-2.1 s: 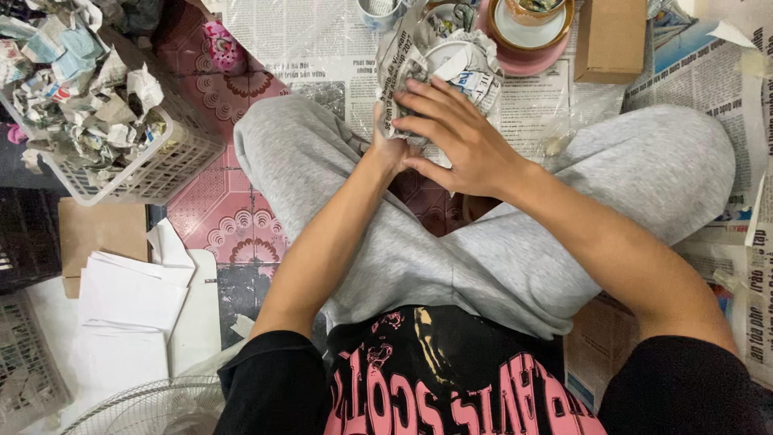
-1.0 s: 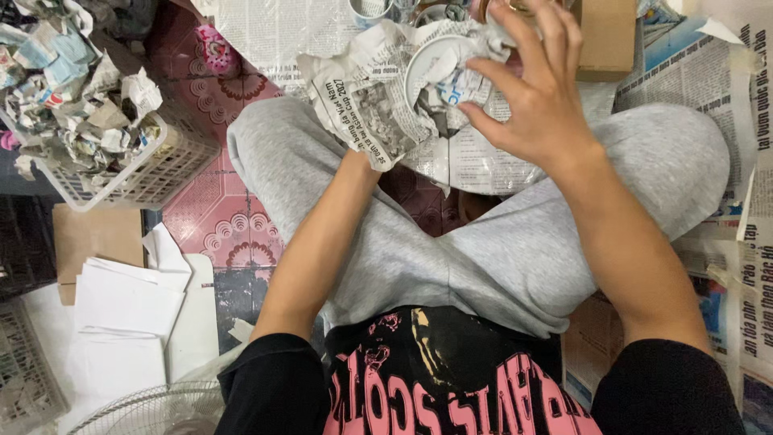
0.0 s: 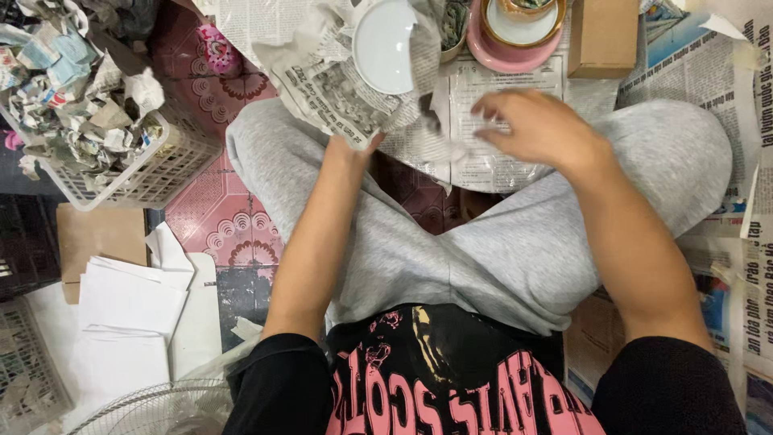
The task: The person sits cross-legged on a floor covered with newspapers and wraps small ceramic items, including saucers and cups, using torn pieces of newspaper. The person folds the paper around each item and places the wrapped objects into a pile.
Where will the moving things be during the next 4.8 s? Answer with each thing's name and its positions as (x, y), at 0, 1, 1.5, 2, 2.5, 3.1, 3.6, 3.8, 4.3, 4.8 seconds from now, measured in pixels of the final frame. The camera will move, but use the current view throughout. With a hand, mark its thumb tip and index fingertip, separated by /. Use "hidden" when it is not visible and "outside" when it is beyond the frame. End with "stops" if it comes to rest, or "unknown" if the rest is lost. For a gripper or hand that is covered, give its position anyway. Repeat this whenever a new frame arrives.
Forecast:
white ceramic saucer: (391, 47) (416, 69) (427, 91) (456, 63) (459, 95) (470, 109) stops
torn newspaper sheet with blue logo: (356, 82) (377, 101) (403, 128) (431, 123) (389, 98) (403, 90) (426, 99) (455, 84) (475, 66) (469, 73)
left hand: (351, 68)/(381, 61) (373, 54)/(404, 54) (398, 48)/(420, 51) (406, 68)/(395, 44) (364, 66)/(368, 68) (358, 57)/(369, 41) (404, 94)/(403, 74) (413, 112)/(409, 98) (406, 109)/(398, 96) (441, 171)/(460, 95)
right hand: (479, 134)/(475, 112) (487, 127)/(465, 89) (450, 88)/(465, 87) (478, 71)/(483, 78) (484, 85)/(493, 101) (477, 58)/(471, 57) (456, 91)/(452, 77) (491, 57)/(490, 46) (514, 42)/(525, 29) (486, 64)/(480, 48)

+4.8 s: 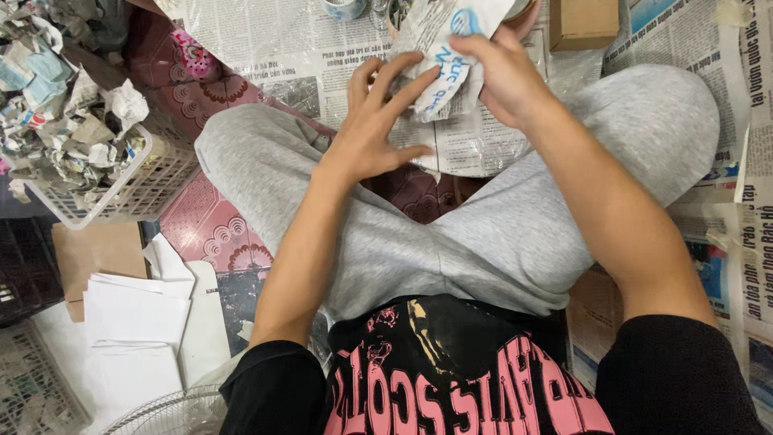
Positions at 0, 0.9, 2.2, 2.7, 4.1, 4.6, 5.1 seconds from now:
torn newspaper sheet with blue logo: (444, 51) (440, 52) (445, 33) (440, 47) (411, 79) (412, 82) (424, 80)
left hand: (423, 158)/(433, 76) (387, 115)/(395, 38) (402, 77)/(367, 41) (402, 88)/(386, 34) (400, 86)/(394, 52) (405, 94)/(397, 48) (418, 112)/(422, 69)
right hand: (460, 40)/(454, 23) (448, 85)/(442, 44) (450, 41)/(446, 10) (449, 65)/(446, 37) (457, 62)/(431, 62) (431, 69)/(425, 50) (422, 91)/(419, 59)

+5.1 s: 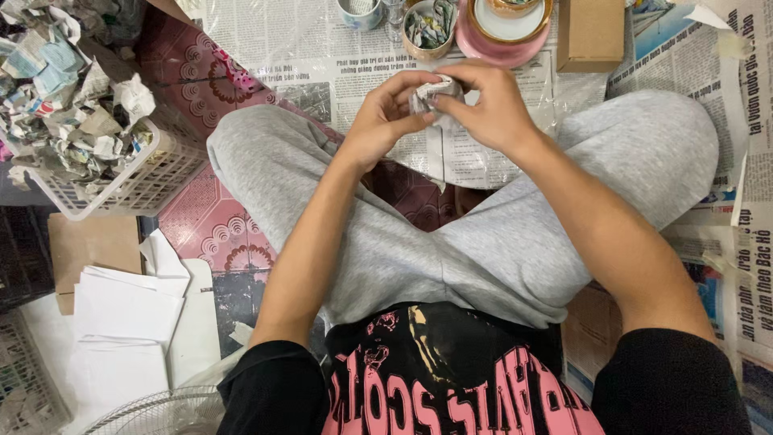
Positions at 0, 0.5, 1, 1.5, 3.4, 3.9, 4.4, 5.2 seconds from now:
torn newspaper sheet with blue logo: (435, 93) (439, 94) (435, 91) (444, 101) hidden outside stops
left hand: (429, 123)/(435, 83) (435, 116)/(432, 89) (425, 106)/(425, 76) (421, 100)/(426, 91) (368, 55)/(357, 31) outside outside outside
right hand: (434, 103)/(433, 73) (443, 92)/(441, 68) (450, 91)/(445, 64) (455, 100)/(440, 80) (420, 0)/outside (313, 75)/(302, 56) (312, 78)/(308, 63) (323, 56)/(321, 32)

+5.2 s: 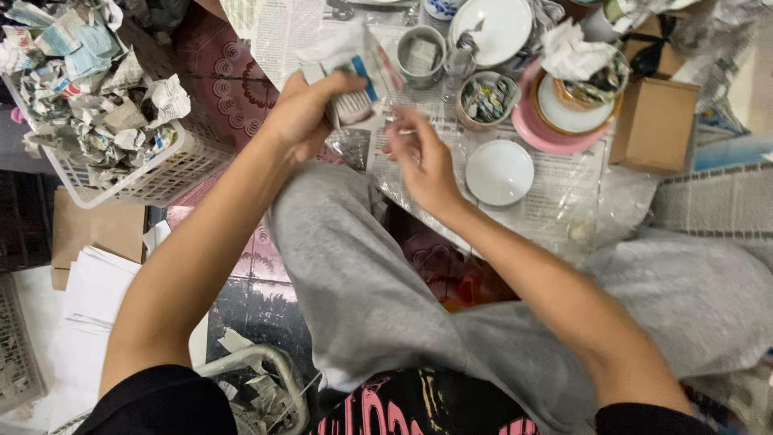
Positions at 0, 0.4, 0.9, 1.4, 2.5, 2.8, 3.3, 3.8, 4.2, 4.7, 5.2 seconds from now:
small pink ceramic cup: (351, 99) (460, 209) (471, 217) (487, 226) (506, 200) (497, 220) (497, 240) (467, 209) (464, 205) (458, 192) (466, 178)
newspaper strip with blue stripe: (348, 75) (465, 188) (470, 204) (486, 220) (492, 200) (473, 213) (526, 201) (460, 208) (465, 207) (464, 211) (603, 182)
left hand: (362, 86)/(363, 72) (473, 205)/(481, 191) (474, 207)/(482, 199) (489, 238)/(499, 208) (467, 194)/(484, 181) (469, 201)/(483, 190) (496, 243)/(491, 213) (446, 180)/(470, 217) (446, 176)/(466, 215) (436, 164)/(455, 175) (457, 175)/(453, 174)
right hand: (392, 142)/(393, 115) (488, 198)/(486, 163) (479, 233)/(496, 186) (484, 224)/(484, 193) (486, 233)/(517, 173) (491, 241)/(492, 200) (546, 184)/(555, 164) (508, 244)/(501, 227) (529, 224)/(516, 202) (515, 275)/(499, 259) (638, 190)/(636, 168)

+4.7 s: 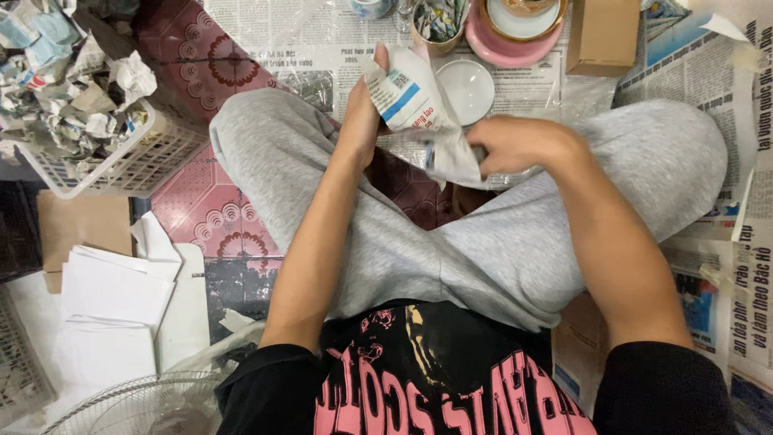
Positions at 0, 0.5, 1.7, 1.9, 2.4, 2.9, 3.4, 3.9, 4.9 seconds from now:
small pink ceramic cup: (408, 85) (415, 71) (463, 98) stops
newspaper strip with blue stripe: (420, 109) (540, 28) (501, 50) (496, 49) (422, 65) (425, 81) (430, 85) (448, 89) (458, 82)
left hand: (378, 52)/(405, 74) (403, 64)/(404, 77) (481, 121)/(462, 79) (456, 86)/(443, 60) (384, 56)/(415, 61) (420, 86)/(416, 53) (417, 77)/(377, 17) (440, 95)/(442, 67) (432, 89)/(440, 71)
right hand: (482, 169)/(464, 159) (573, 26)/(568, 2) (582, 12)/outside (580, 9)/outside (443, 89)/(442, 53) (448, 100)/(457, 31) (447, 115)/(444, 61) (459, 95)/(462, 66) (473, 81)/(477, 60)

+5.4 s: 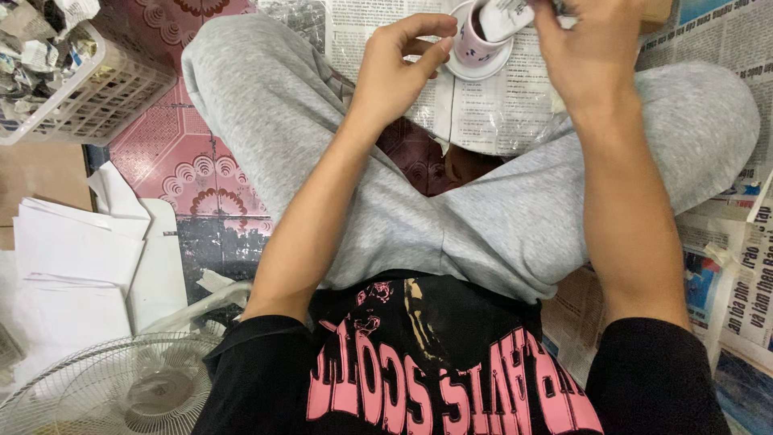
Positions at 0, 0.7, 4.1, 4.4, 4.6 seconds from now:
newspaper strip with blue stripe: (505, 16) (486, 23) hidden hidden hidden
newspaper bundle with red and blue print: hidden hidden hidden (454, 120) (463, 167)
left hand: (449, 44)/(454, 18) (460, 79)/(445, 14) unknown
right hand: (540, 6)/outside (477, 38)/(482, 17) unknown

